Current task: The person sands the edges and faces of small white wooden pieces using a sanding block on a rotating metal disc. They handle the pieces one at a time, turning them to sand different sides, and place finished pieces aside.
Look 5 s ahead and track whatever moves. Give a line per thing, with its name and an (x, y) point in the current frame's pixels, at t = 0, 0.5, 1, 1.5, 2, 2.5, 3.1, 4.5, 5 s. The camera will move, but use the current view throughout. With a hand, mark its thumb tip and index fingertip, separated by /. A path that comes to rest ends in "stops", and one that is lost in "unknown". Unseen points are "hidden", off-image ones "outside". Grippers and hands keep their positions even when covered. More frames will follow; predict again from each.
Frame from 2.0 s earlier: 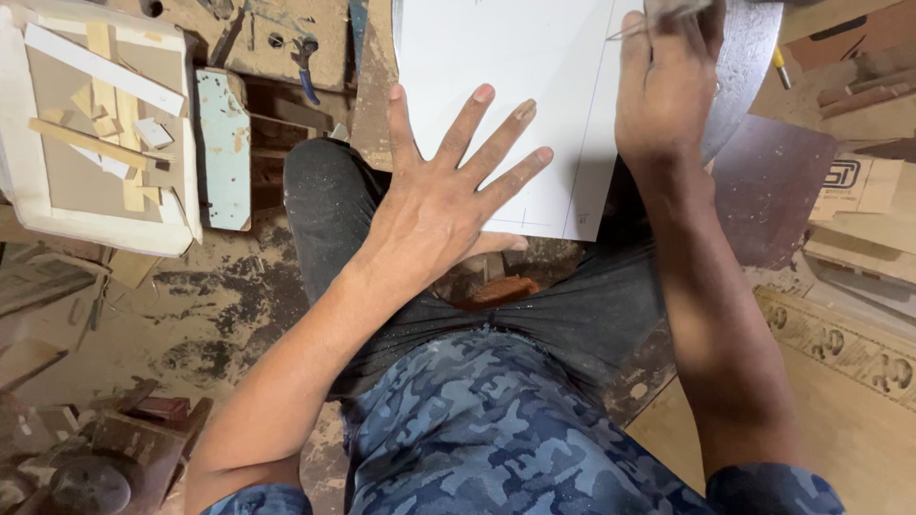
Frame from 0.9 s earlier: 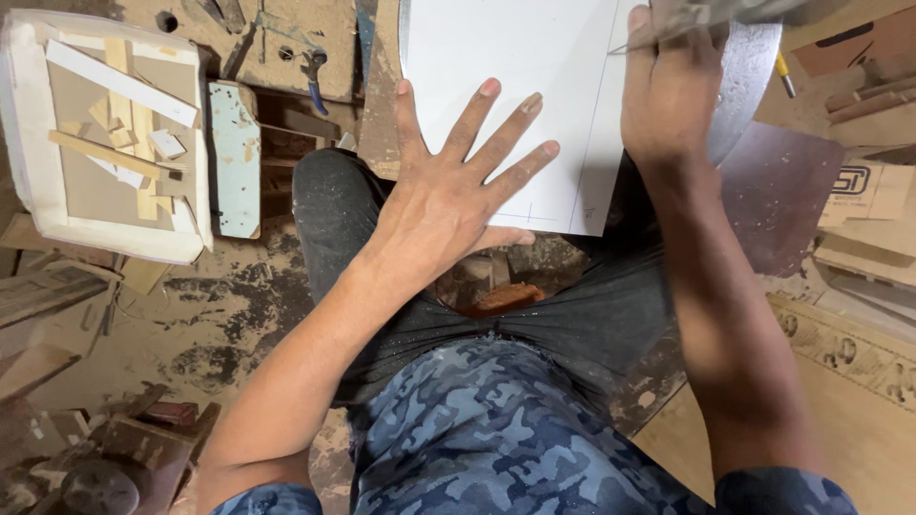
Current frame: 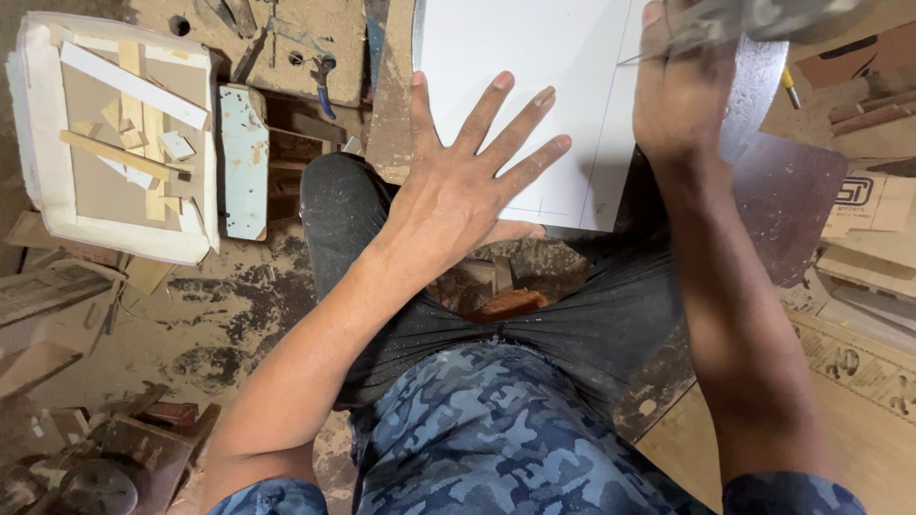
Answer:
white rectangular board with pen lines: (527, 97) (525, 97) (529, 94) (528, 90) (528, 89) (529, 79) (530, 83) (531, 70) (527, 79)
left hand: (532, 246)/(569, 142) (529, 241)/(569, 134) (532, 238)/(573, 130) (534, 230)/(574, 123) (533, 228)/(573, 121) (537, 221)/(573, 112) (546, 214)/(575, 112) (544, 203)/(574, 99) (541, 215)/(571, 109)
right hand: (682, 25)/outside (688, 88)/outside (695, 73)/(684, 36) (712, 38)/outside (704, 52)/outside (693, 56)/outside (647, 72)/(646, 45) (641, 44)/outside (638, 60)/(661, 2)

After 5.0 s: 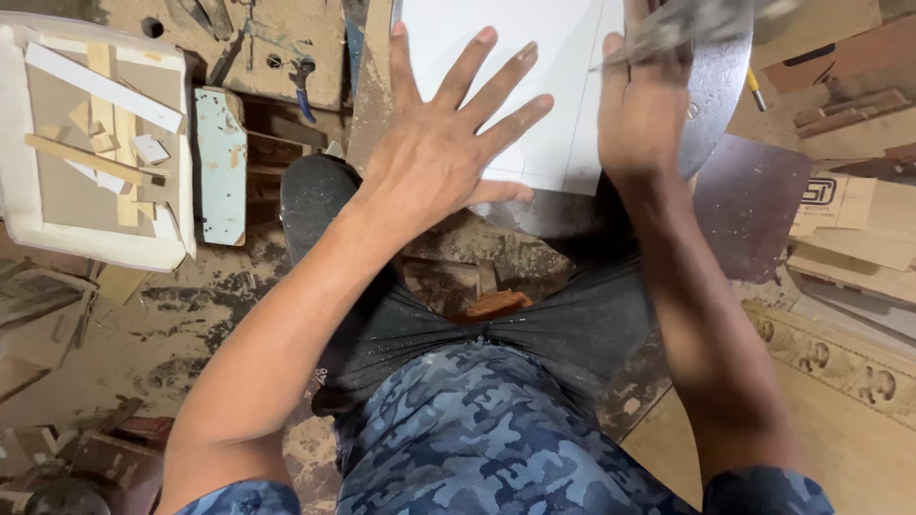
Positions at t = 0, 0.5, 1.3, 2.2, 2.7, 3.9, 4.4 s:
left hand: (525, 207)/(551, 102) (527, 196)/(551, 93) (526, 191)/(552, 88) (533, 172)/(545, 73) (534, 168)/(551, 64) (535, 164)/(553, 52) (532, 159)/(551, 45)
right hand: (614, 55)/outside (609, 102)/(604, 99) (610, 104)/(623, 50) (610, 78)/(608, 46) (607, 75)/(620, 22) (609, 84)/(631, 22) (604, 64)/(616, 31)

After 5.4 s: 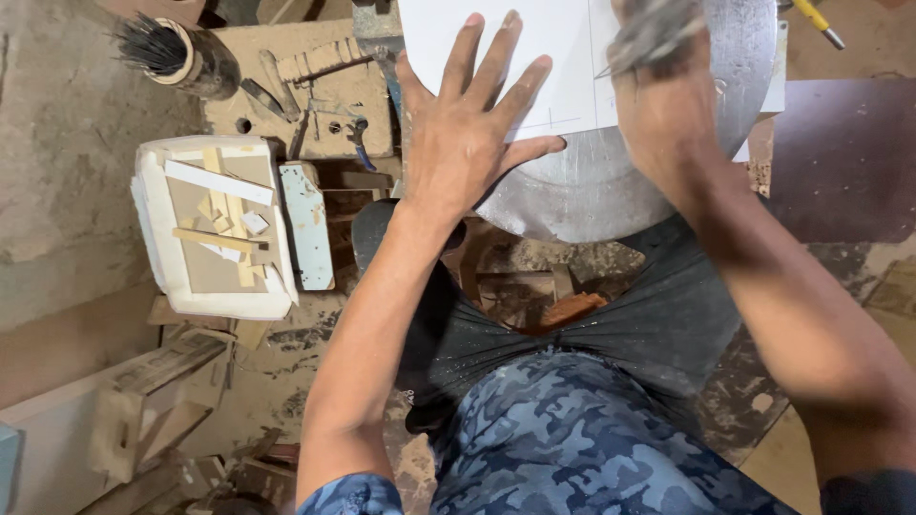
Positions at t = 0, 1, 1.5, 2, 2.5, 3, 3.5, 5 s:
white rectangular board with pen lines: (515, 43) (505, 58) (508, 56) (507, 54) (507, 53) (510, 43) (505, 46) (246, 434)
left hand: (556, 154)/(544, 62) (547, 145)/(539, 44) (549, 140)/(542, 38) (548, 134)/(541, 29) (550, 134)/(543, 27) (555, 128)/(549, 27) (551, 140)/(545, 39) (278, 459)/(282, 451)
right hand: (615, 50)/(625, 32) (609, 53)/(616, 47) (611, 43)/(615, 3) (614, 53)/(623, 20) (621, 59)/(621, 37) (623, 61)/(623, 47) (619, 45)/(609, 57) (258, 330)/(257, 304)

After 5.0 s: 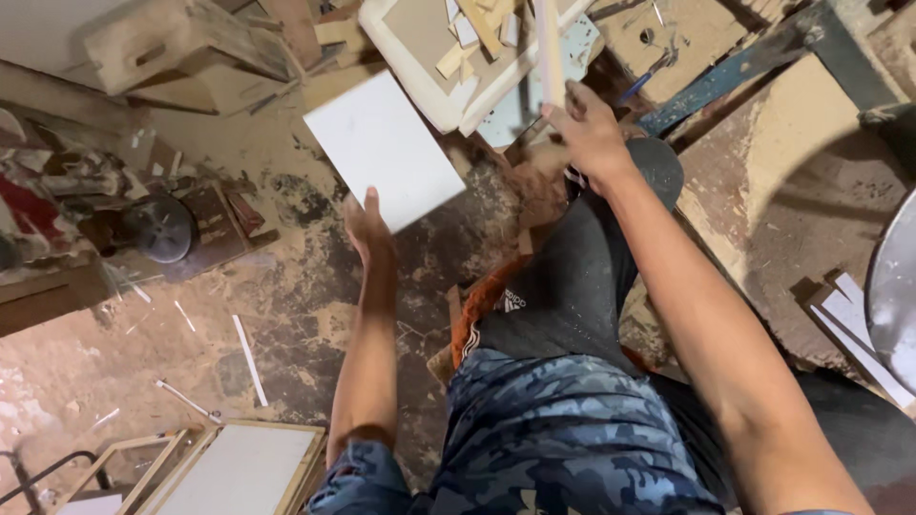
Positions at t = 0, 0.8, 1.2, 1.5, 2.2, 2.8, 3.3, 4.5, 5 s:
white rectangular board with pen lines: (384, 150) (500, 10) (587, 21) stops
offcut strip with tan wooden back: (550, 54) outside stops
narrow white strip with marked divisions: hidden hidden hidden hidden hidden hidden (883, 467) outside outside
left hand: (370, 194)/(368, 192) (529, 86)/(513, 54) (585, 153)/(586, 115) (701, 197)/(718, 170) (752, 303)/(752, 291) (761, 274)/(779, 256) (874, 464)/outside outside outside
right hand: (548, 106)/(558, 86) (809, 390)/(817, 385) (883, 402)/(910, 403) outside (812, 325)/(831, 306) outside (874, 504)/(882, 454) outside outside

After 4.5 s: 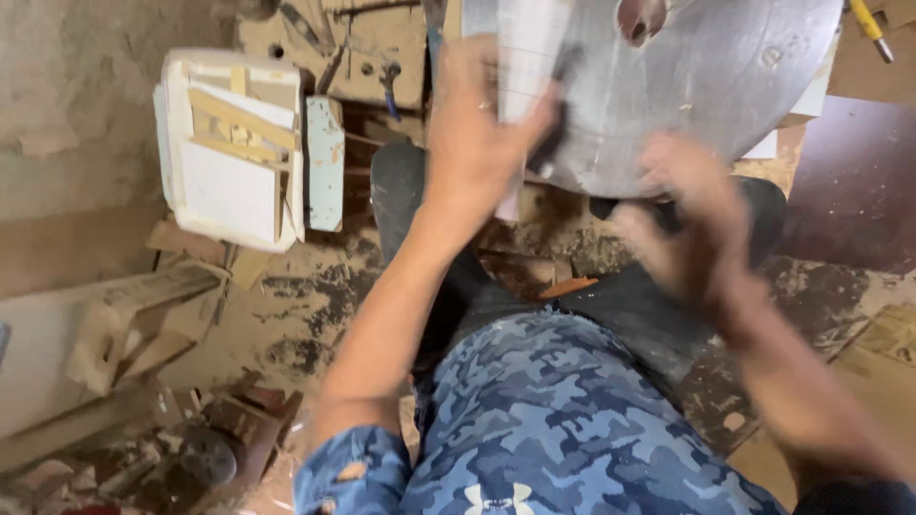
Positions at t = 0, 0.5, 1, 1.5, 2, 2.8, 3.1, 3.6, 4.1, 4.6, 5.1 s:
narrow white strip with marked divisions: (527, 79) (518, 75) (518, 50) (514, 30) (516, 29) (513, 28) (509, 27) (509, 30) (517, 44) stops
left hand: (549, 92)/(506, 43) (521, 64)/(447, 4) (606, 75)/(610, 36) (605, 49)/(611, 5) (607, 48)/(607, 8) (606, 46)/(607, 7) (599, 44)/(607, 1) (601, 45)/(602, 3) (606, 56)/(610, 10) stops
right hand: (610, 203)/(638, 146) (618, 118)/(633, 77) (643, 78)/(648, 48) (649, 64)/(650, 30) (646, 58)/(650, 26) (645, 57)/(650, 21) (643, 57)/(651, 22) (647, 57)/(649, 21) (641, 57)/(655, 33) (647, 60)/(658, 40) (647, 62)/(652, 33)

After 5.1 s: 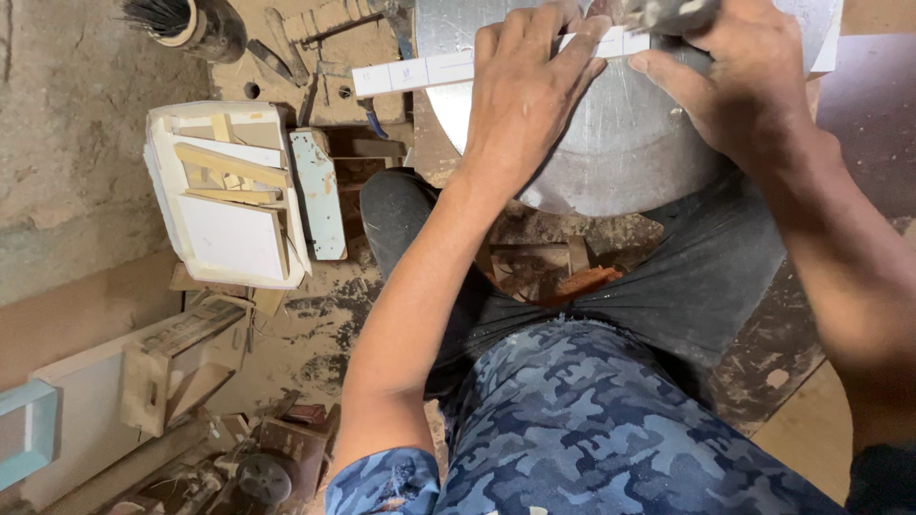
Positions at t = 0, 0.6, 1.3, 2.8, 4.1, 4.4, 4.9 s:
narrow white strip with marked divisions: (501, 61) (503, 59) (504, 54) (506, 55) (586, 114) (578, 94) (572, 68)
left hand: (602, 61)/(600, 15) (606, 63)/(607, 15) (601, 57)/(603, 7) (602, 59)/(604, 10) (619, 129)/(636, 93) (623, 109)/(630, 68) (620, 85)/(621, 41)
right hand: (651, 67)/(655, 35) (649, 64)/(661, 39) (653, 54)/(671, 31) (652, 56)/(667, 33) (719, 130)/(724, 82) (697, 111)/(702, 69) (699, 81)/(699, 48)

